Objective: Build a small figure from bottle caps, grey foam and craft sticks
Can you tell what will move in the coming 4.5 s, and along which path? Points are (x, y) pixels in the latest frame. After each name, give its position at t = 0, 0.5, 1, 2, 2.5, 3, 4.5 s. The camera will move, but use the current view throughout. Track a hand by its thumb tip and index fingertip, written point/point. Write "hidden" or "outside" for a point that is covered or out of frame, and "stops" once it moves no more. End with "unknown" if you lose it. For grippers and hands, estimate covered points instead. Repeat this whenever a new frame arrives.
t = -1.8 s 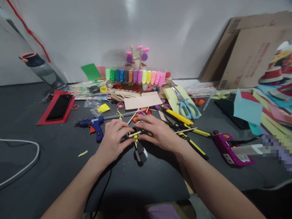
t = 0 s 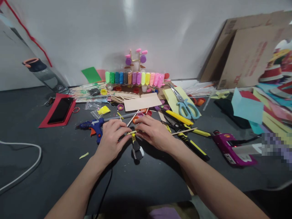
small figure of white bottle caps, grey foam and sticks: (136, 144) (136, 145) (135, 144) (135, 145) (135, 145) (135, 144) (144, 147)
left hand: (131, 133)/(131, 132) (131, 134)/(132, 130) (124, 132)/(124, 133) (129, 147)/(133, 139) (130, 147)/(133, 140) (125, 139)/(125, 131) (131, 146)/(132, 140)
right hand: (136, 132)/(136, 132) (137, 134)/(133, 132) (144, 128)/(143, 130) (147, 144)/(136, 140) (146, 145)/(137, 142) (148, 133)/(149, 135) (167, 168)/(166, 172)

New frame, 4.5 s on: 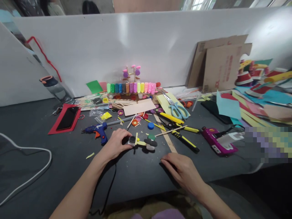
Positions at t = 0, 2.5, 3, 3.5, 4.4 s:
small figure of white bottle caps, grey foam and sticks: (142, 143) (177, 86) (189, 81) (186, 80) (186, 80)
left hand: (132, 145)/(132, 139) (172, 89)/(170, 87) (189, 83)/(185, 83) (166, 156)/(174, 155) (139, 137)/(141, 133)

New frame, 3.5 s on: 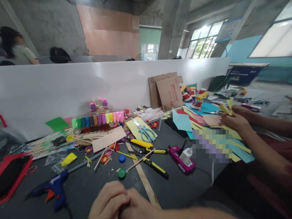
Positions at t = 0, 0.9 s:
left hand: (123, 205)/(131, 199) (100, 183)/(104, 174)
right hand: (105, 212)/(112, 218) (95, 186)/(96, 189)

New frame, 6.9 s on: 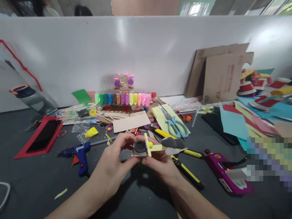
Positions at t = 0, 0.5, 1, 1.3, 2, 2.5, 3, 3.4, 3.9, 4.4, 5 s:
small figure of white bottle caps, grey foam and sticks: (156, 147) (151, 151) (148, 153) (148, 154) (149, 150) (150, 149) (150, 149) (149, 147) stops
left hand: (138, 153)/(138, 142) (129, 149)/(132, 145) (130, 150)/(131, 154) (130, 151)/(131, 156) (127, 154)/(129, 146) (133, 158)/(134, 149) (133, 157)/(134, 149) (134, 154)/(134, 138) (132, 144)/(133, 136) (131, 149)/(140, 147) (131, 148)/(140, 145)
right hand: (141, 157)/(138, 138) (136, 163)/(135, 145) (134, 168)/(132, 150) (133, 168)/(131, 150) (136, 167)/(134, 151) (136, 168)/(136, 149) (137, 170)/(136, 149) (140, 165)/(136, 150) (147, 158)/(138, 150) (144, 159)/(137, 154) (144, 160)/(138, 151)

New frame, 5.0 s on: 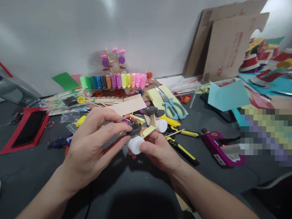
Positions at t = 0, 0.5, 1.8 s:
small figure of white bottle caps, grey foam and sticks: (146, 130) (148, 128) (136, 112)
left hand: (123, 133)/(133, 130) (134, 142)/(131, 117) (125, 121)/(121, 110)
right hand: (139, 145)/(132, 136) (142, 143)/(132, 133) (143, 124)/(142, 115)

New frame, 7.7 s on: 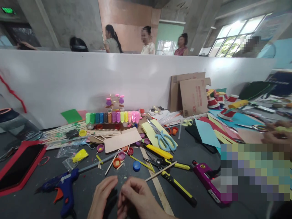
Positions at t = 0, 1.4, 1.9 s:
strip of colourful clay packets: (114, 117) (115, 115) (70, 105)

